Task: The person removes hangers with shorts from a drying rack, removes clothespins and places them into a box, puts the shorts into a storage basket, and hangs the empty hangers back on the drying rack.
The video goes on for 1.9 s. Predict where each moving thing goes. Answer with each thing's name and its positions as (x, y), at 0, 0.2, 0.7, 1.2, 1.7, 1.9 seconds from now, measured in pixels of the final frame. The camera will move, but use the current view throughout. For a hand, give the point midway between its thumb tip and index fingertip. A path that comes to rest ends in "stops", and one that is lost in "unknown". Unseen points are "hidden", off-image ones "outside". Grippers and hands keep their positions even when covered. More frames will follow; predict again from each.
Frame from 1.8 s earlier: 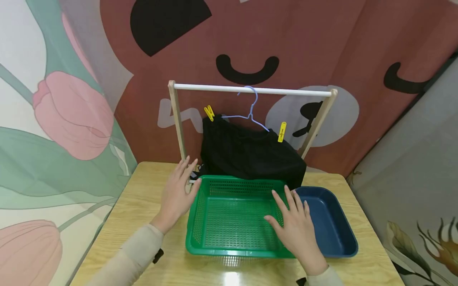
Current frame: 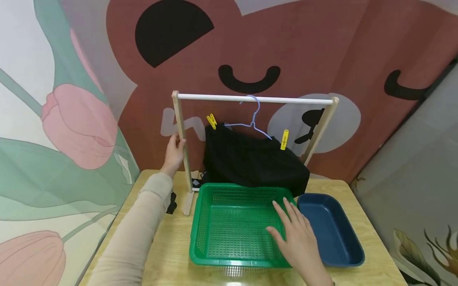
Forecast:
right hand: (271, 215) (275, 210) (286, 185) (296, 155) (293, 153) (290, 154)

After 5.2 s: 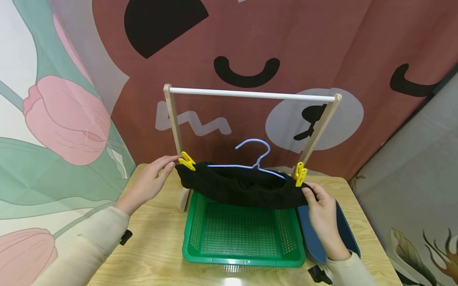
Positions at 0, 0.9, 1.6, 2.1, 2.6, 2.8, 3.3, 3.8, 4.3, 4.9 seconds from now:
black shorts: (243, 188) (240, 192) (237, 196) (235, 198) (237, 197) stops
light blue hanger: (255, 166) (253, 169) (245, 174) (242, 176) (240, 175) (239, 173) (239, 175) (239, 175) (237, 171) (236, 172)
yellow clothespin: (300, 174) (295, 175) (284, 178) (279, 180) (278, 178) (277, 175) (277, 176) (277, 177) (279, 173) (285, 168)
yellow clothespin: (187, 161) (183, 171) (180, 182) (181, 186) (179, 187) (178, 187) stops
left hand: (179, 161) (186, 182) (183, 191) (184, 196) (182, 194) stops
right hand: (304, 186) (301, 187) (291, 189) (288, 191) (290, 188) (290, 182) (282, 166) (274, 172) (280, 171) (286, 166)

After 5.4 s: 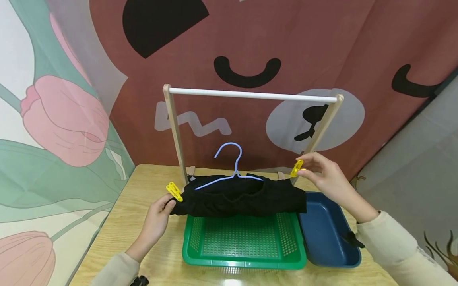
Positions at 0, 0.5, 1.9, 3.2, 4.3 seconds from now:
yellow clothespin: (296, 168) (311, 175) (321, 227) (317, 242) (319, 244)
right hand: (300, 167) (314, 174) (319, 224) (315, 238) (311, 219)

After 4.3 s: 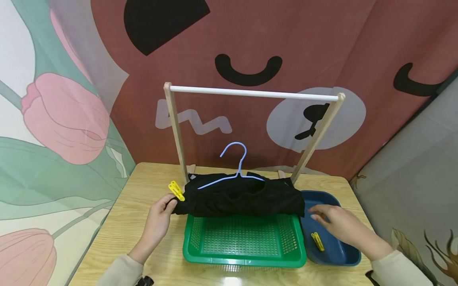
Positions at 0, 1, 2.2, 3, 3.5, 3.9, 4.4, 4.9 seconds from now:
light blue hanger: (239, 174) (241, 172) (242, 172) (244, 174) (245, 174) (245, 174) (248, 179) (246, 179)
right hand: (311, 217) (263, 218) (207, 205) (182, 187) (176, 189) (176, 189) (178, 196) (175, 197)

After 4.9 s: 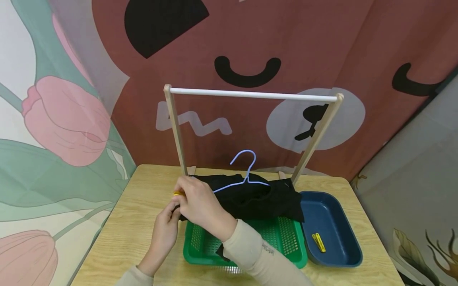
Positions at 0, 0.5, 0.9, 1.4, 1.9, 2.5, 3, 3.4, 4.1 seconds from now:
yellow clothespin: (177, 194) (180, 200) (192, 202) (208, 210) (232, 214) (264, 215) (287, 223) (305, 227) (323, 224)
right hand: (176, 198) (177, 203) (186, 206) (203, 213) (230, 217) (261, 219) (285, 225) (304, 229) (321, 227)

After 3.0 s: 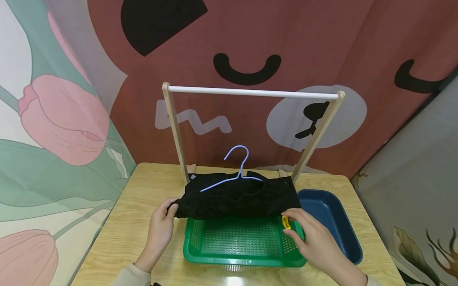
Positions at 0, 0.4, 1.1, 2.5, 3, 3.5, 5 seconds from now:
yellow clothespin: (286, 222) (304, 227) (323, 223) (324, 231) (323, 236) stops
right hand: (285, 224) (303, 228) (321, 226) (323, 234) (325, 236) (328, 229) (297, 191)

